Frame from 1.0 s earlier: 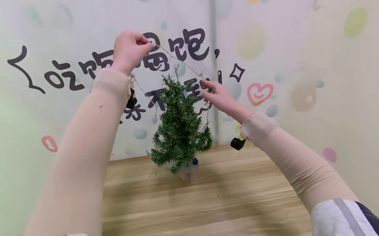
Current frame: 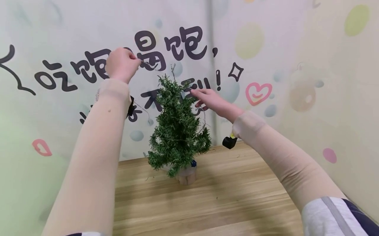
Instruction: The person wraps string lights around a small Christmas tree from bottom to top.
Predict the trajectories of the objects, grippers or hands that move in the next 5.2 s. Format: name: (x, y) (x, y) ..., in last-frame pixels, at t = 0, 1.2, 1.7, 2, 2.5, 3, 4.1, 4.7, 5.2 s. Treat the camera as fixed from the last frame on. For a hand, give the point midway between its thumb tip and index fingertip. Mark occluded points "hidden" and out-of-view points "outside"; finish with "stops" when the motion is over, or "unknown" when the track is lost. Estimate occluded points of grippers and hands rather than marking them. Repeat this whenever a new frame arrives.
string lights with white woven ball: (161, 76) (156, 84) (156, 90) (154, 101) (152, 105) (151, 112) (158, 136) (165, 142) (169, 123)
left hand: (136, 64) (115, 68) (113, 89) (103, 98) (96, 103) (89, 111) (154, 138) (161, 156) (143, 148)
right hand: (191, 91) (193, 90) (193, 100) (193, 101) (192, 103) (203, 102) (153, 133) (165, 137) (175, 118)

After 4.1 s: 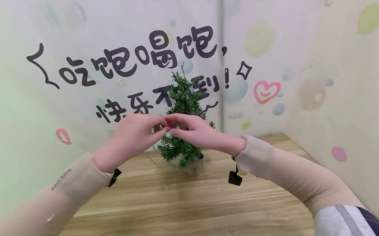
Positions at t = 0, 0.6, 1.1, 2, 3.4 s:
string lights with white woven ball: (170, 128) (176, 134) (180, 116) (179, 100) (187, 99)
left hand: (166, 129) (172, 147) (156, 138) (146, 92) (178, 39)
right hand: (166, 125) (176, 130) (185, 112) (193, 100) (188, 74)

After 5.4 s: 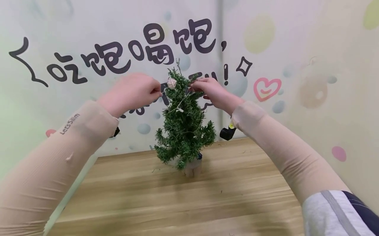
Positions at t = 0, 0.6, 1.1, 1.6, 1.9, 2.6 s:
left hand: (156, 96) (162, 81) (150, 79) (163, 77) (185, 84) (189, 70)

